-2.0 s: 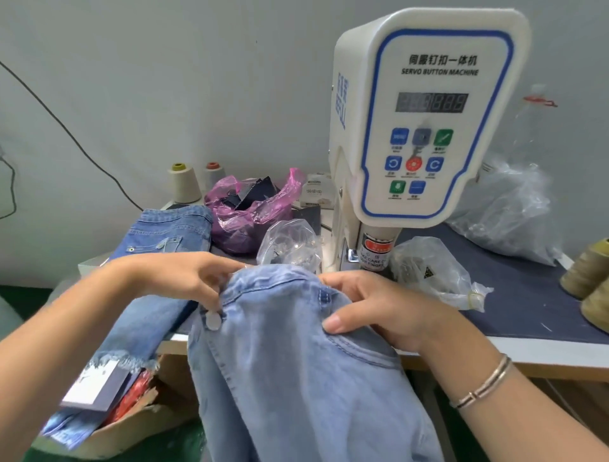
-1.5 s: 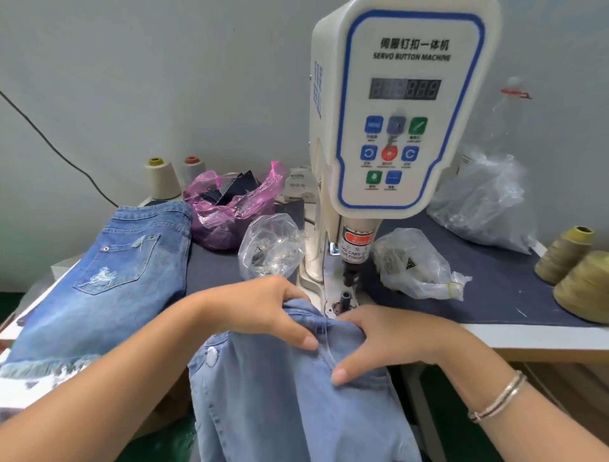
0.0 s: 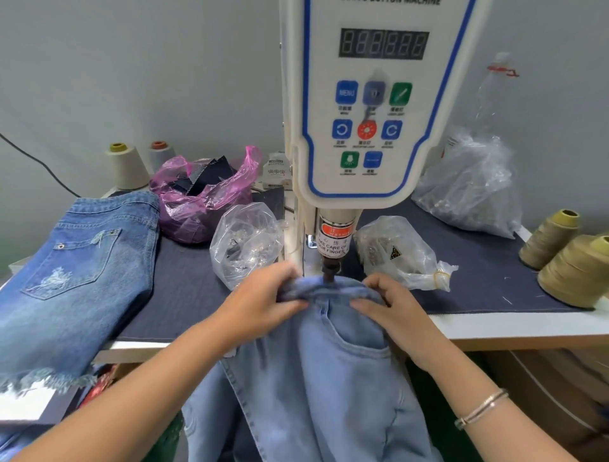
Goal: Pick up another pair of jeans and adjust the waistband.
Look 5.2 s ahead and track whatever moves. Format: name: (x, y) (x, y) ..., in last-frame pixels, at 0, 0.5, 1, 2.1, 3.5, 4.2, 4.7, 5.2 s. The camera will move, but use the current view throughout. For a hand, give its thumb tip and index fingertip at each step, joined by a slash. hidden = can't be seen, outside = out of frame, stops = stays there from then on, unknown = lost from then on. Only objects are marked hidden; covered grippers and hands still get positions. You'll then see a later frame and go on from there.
light blue jeans: (314, 376) (307, 407) (311, 420) (310, 394) (304, 409) (311, 392) (313, 387) (315, 383)
left hand: (302, 295)/(294, 287) (297, 352)/(305, 358) (318, 357)/(307, 371) (329, 323)/(333, 330) (306, 364)/(330, 344) (289, 344)/(309, 321) unknown
right hand: (350, 301)/(358, 300) (373, 326)/(383, 332) (355, 357)/(352, 339) (348, 301)/(350, 287) (384, 319)/(372, 307) (374, 311)/(380, 313) unknown

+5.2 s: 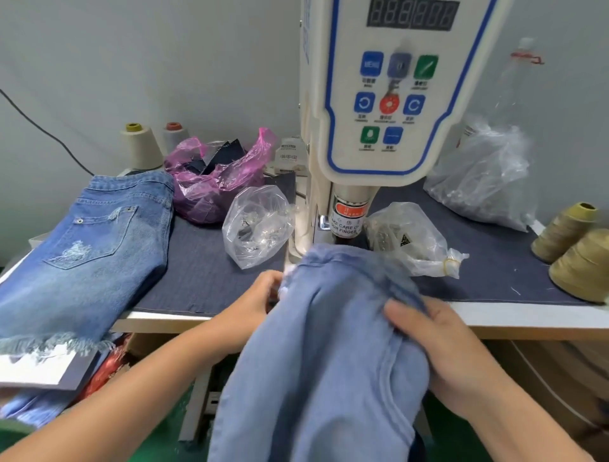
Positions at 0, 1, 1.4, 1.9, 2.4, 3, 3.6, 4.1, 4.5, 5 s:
light blue jeans: (324, 357) (319, 399) (305, 362) (318, 353) (328, 364) (340, 363) (367, 347) (366, 362) (368, 362) (337, 351)
left hand: (295, 289)/(296, 283) (349, 394)/(364, 311) (321, 297)/(338, 289) (325, 260)/(336, 260) (310, 337)/(318, 334) (358, 287)/(362, 286) (323, 302)/(328, 304) (325, 306)/(346, 293) (307, 361)/(311, 352) (297, 285)/(317, 282)
right hand: (374, 318)/(354, 305) (331, 374)/(311, 362) (330, 297)/(320, 292) (341, 252)/(332, 268) (372, 297)/(359, 297) (340, 336)/(317, 281) (395, 287)/(382, 239) (348, 319)/(363, 307) (355, 288)/(336, 292) (339, 257)/(344, 275)

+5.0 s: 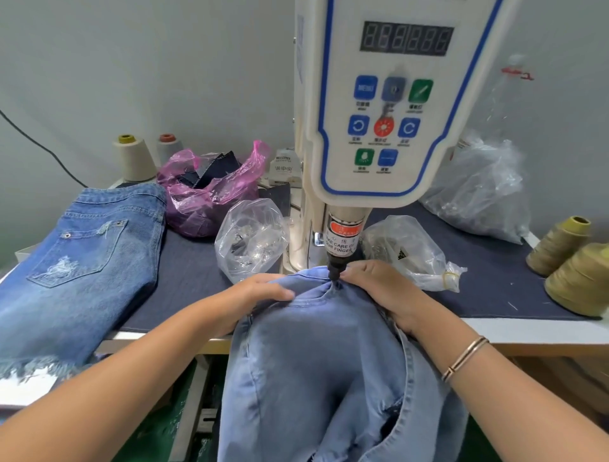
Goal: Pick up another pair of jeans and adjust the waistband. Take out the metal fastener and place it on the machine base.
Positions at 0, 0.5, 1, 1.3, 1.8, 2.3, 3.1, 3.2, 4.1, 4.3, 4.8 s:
left hand: (292, 303)/(312, 298) (308, 300)/(309, 286) (300, 313)/(315, 283) (301, 317)/(319, 283) (297, 312)/(316, 282) (298, 310)/(316, 282) (302, 310)/(319, 278) (306, 300)/(319, 279) (297, 286)/(317, 276) (300, 284)/(315, 277) (306, 279)/(314, 267)
right hand: (335, 272)/(339, 292) (335, 260)/(333, 272) (336, 265)/(335, 278) (338, 267)/(336, 279) (340, 267)/(335, 275) (340, 267)/(337, 278) (339, 269)/(335, 279) (340, 269)/(336, 278) (420, 252)/(419, 255) (399, 252)/(398, 252) (402, 249)/(401, 249)

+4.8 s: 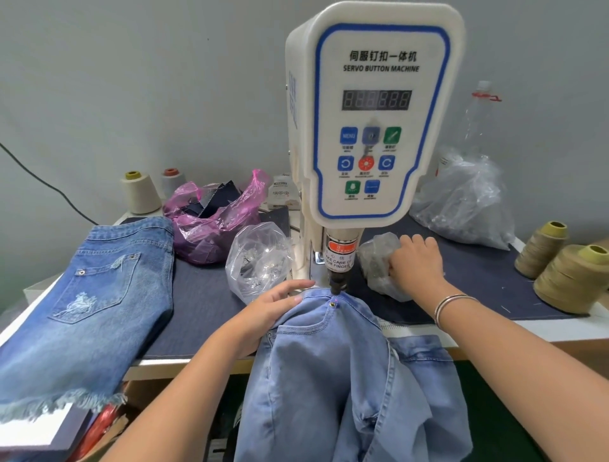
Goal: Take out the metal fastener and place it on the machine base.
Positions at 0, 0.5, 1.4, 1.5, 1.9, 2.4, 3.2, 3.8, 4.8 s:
light blue jeans: (347, 381) (350, 385) (353, 394) (349, 403) (328, 404) (326, 407) (311, 399) (294, 397) (281, 393)
metal rivet cap: hidden hidden hidden (363, 271) (336, 296) (338, 292) hidden hidden hidden
left hand: (309, 296)/(316, 284) (306, 318)/(329, 300) (317, 312)/(321, 314) (307, 331)/(312, 337) (294, 327)/(300, 336) (293, 327)/(299, 334) (293, 326)/(301, 333) (296, 321)/(302, 327) (284, 313)/(292, 318)
right hand: (397, 262)/(396, 262) (396, 261)/(393, 260) (384, 253)/(388, 257) (359, 269)/(364, 275) (334, 300)/(336, 307) (336, 294)/(330, 301) (344, 309)/(327, 305) (257, 268)/(255, 268) (250, 263)/(244, 259)

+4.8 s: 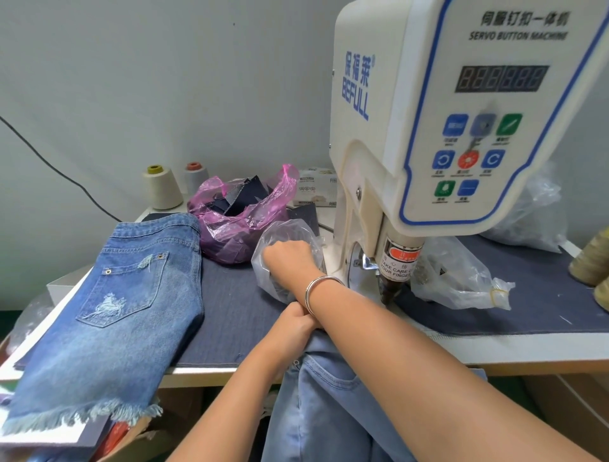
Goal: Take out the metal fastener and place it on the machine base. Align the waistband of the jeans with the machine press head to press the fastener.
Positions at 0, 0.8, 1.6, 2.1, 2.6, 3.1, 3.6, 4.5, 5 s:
light blue jeans: (328, 410) (330, 418) (347, 417) (347, 418) (358, 419) (362, 425) (360, 426) (406, 425) (405, 395)
metal rivet tack: hidden hidden (302, 285) (304, 289) (383, 324) (383, 308) (381, 307) hidden hidden
left hand: (326, 320)/(336, 328) (328, 324)/(341, 329) (305, 287)/(323, 285) (309, 290)/(325, 298) (308, 289)/(324, 303) (311, 290)/(327, 305) (311, 292)/(328, 306) (372, 327)/(363, 327) (357, 310)/(365, 305)
right hand: (281, 263)/(274, 259) (282, 257)/(280, 257) (306, 286)/(302, 288) (307, 290)/(307, 292) (383, 324)/(386, 327) (382, 309)/(388, 316) (384, 311)/(391, 312) (409, 367)/(382, 338) (401, 305)/(386, 295)

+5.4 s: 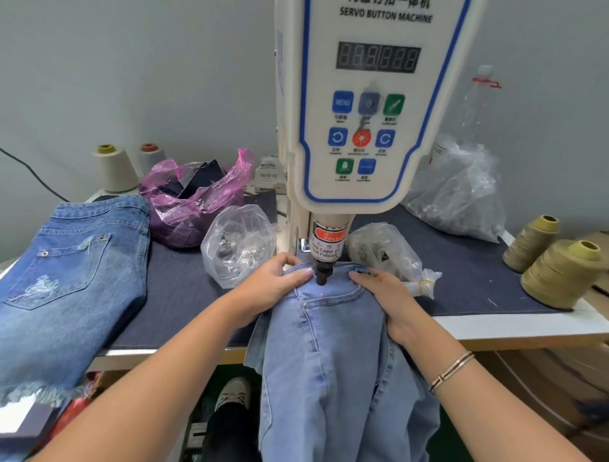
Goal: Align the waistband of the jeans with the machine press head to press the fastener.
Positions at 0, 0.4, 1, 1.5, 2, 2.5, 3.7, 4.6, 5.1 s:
light blue jeans: (338, 367) (342, 370) (334, 372) (331, 375) (329, 376) (326, 378) (333, 377) (333, 379) (328, 383)
left hand: (313, 271)/(306, 272) (320, 275)/(310, 264) (285, 299)/(299, 283) (270, 305)/(300, 283) (290, 300)/(298, 276) (291, 300)/(295, 276) (291, 301)/(294, 276) (292, 301)/(296, 276) (301, 293)/(310, 301)
right hand: (346, 274)/(337, 274) (348, 271)/(340, 274) (339, 267)/(330, 275) (331, 270)/(322, 278) (332, 268)/(324, 279) (333, 269)/(324, 277) (333, 269)/(323, 277) (332, 270)/(324, 278) (351, 294)/(331, 302)

